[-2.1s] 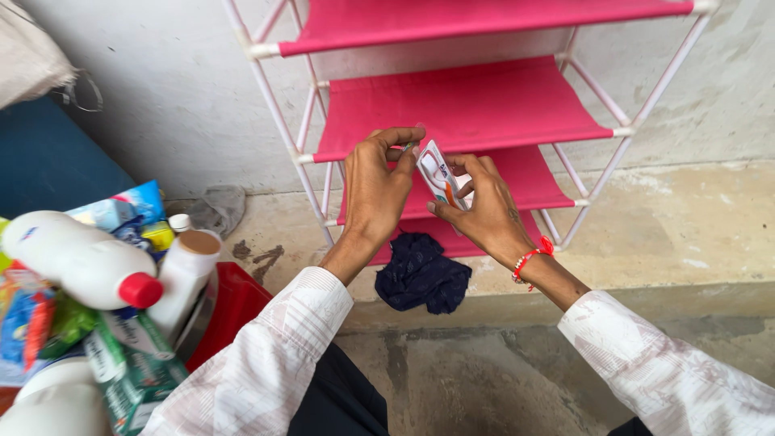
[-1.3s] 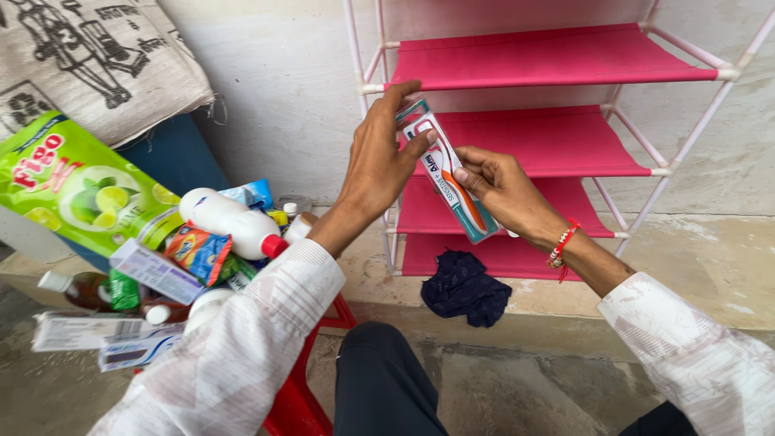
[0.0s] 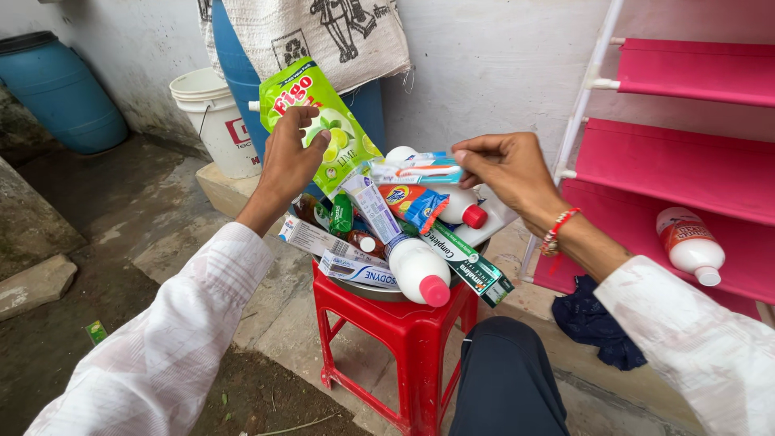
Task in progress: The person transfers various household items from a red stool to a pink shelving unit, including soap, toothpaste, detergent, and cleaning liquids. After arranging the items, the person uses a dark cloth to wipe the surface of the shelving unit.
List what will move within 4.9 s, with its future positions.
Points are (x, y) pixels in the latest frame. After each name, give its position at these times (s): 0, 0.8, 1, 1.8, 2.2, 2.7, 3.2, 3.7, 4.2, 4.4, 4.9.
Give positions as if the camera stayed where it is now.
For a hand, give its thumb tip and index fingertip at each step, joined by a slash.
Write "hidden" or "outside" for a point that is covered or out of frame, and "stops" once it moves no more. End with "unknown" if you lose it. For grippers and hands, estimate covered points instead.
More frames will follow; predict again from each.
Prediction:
toothbrush in teal and white pack: (418, 168) (375, 207) stops
white Wonder Clean bottle with orange label: (687, 241) (687, 241) (687, 241) (687, 241) (687, 241) (687, 241) (687, 241) (706, 303) (723, 306) (759, 310) outside
left hand: (328, 134)/(314, 112) (448, 110)/(413, 81) (522, 118)/(479, 80) outside/(741, 160) outside/(737, 248) (700, 333)/(670, 293) (668, 345)/(638, 310) (662, 333)/(633, 304) (671, 344)/(638, 279) (673, 357)/(657, 268) (761, 423)/(717, 340)
right hand: (459, 157)/(453, 151) (500, 147)/(499, 149) (551, 156)/(546, 158) outside/(763, 227) outside (735, 341)/(730, 336) (680, 325)/(709, 334) (708, 330)/(700, 333) outside/(766, 313) outside outside

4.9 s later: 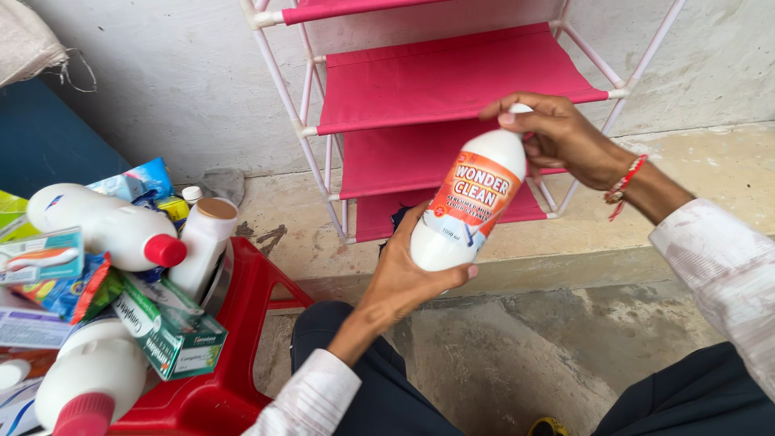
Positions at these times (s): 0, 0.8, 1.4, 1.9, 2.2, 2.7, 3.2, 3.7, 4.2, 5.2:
white Wonder Clean bottle with orange label: (472, 196) (456, 35) outside outside outside outside outside outside outside (16, 266)
left hand: (476, 272)/(442, 206) (478, 171)/(397, 81) (343, 138)/(187, 8) outside outside outside outside outside outside outside
right hand: (505, 121)/(488, 121) (497, 79)/(450, 83) (291, 7)/outside outside outside outside outside outside outside outside

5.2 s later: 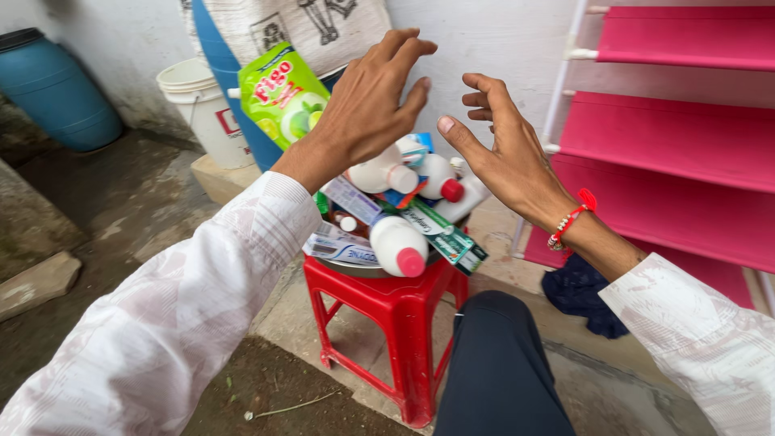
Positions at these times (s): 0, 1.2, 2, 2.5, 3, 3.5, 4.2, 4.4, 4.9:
dark navy patterned cloth: (584, 294) (584, 294) (583, 321) (646, 304) (717, 293) outside outside outside outside
left hand: (424, 84)/(428, 46) (684, 310)/(675, 279) (555, 353)/(558, 343) (668, 265)/(675, 252) (750, 202)/outside outside outside outside outside
right hand: (442, 128)/(468, 80) (709, 309)/(723, 276) (658, 359)/(659, 331) (707, 325)/(729, 287) outside outside outside outside outside

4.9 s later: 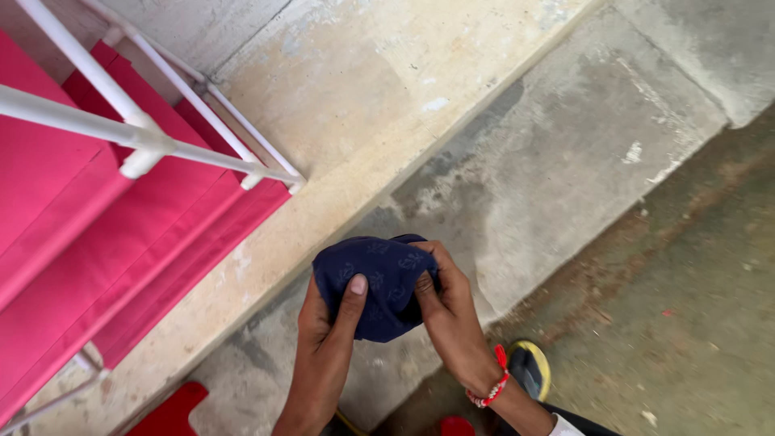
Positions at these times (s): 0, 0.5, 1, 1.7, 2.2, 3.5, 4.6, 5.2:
dark navy patterned cloth: (375, 285) (430, 305) hidden hidden hidden hidden hidden hidden
left hand: (358, 281)/(362, 255) (354, 301)/(386, 269) unknown
right hand: (412, 269)/(399, 260) (532, 279)/(504, 246) unknown

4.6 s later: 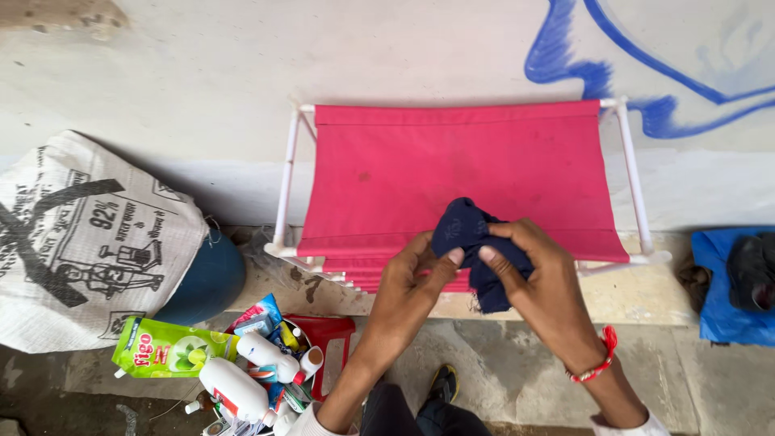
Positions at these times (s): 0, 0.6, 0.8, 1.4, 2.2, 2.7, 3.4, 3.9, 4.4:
dark navy patterned cloth: (480, 252) (551, 211) (544, 193) (553, 159) (508, 139) (515, 146) (358, 123) (274, 202) (312, 196)
left hand: (455, 257)/(459, 242) (408, 266)/(398, 218) (402, 280)/(395, 227) (395, 274)/(386, 225) (400, 278)/(387, 228) (371, 274)/(360, 225) (342, 271)/(347, 223) (347, 272)/(348, 232) (356, 272)/(348, 231)
right hand: (480, 253)/(485, 230) (556, 202)/(569, 174) (542, 215)/(556, 193) (550, 154)/(574, 130) (486, 166)/(496, 136) (513, 154)/(521, 129) (351, 113)/(358, 92) (310, 216)/(273, 207) (327, 196)/(298, 182)

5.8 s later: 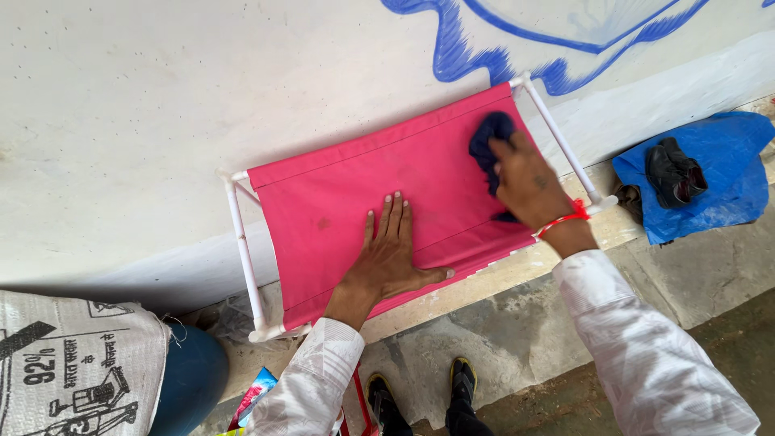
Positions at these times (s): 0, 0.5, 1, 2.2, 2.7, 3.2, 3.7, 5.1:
dark navy patterned cloth: (493, 151) (501, 148) (562, 163) (550, 127) (566, 164) (539, 132) (570, 176) (492, 107)
left hand: (452, 278)/(403, 203) (448, 276)/(401, 203) (496, 266)/(453, 191) (520, 243)/(504, 198) (519, 240)/(502, 196) (516, 244)/(501, 198) (518, 242)/(501, 197) (462, 257)/(424, 214)
right hand: (501, 169)/(491, 142) (515, 141)/(504, 116) (576, 149)/(566, 124) (539, 123)/(548, 104) (553, 156)/(567, 135) (524, 108)/(544, 94) (556, 165)/(575, 147) (489, 109)/(482, 91)

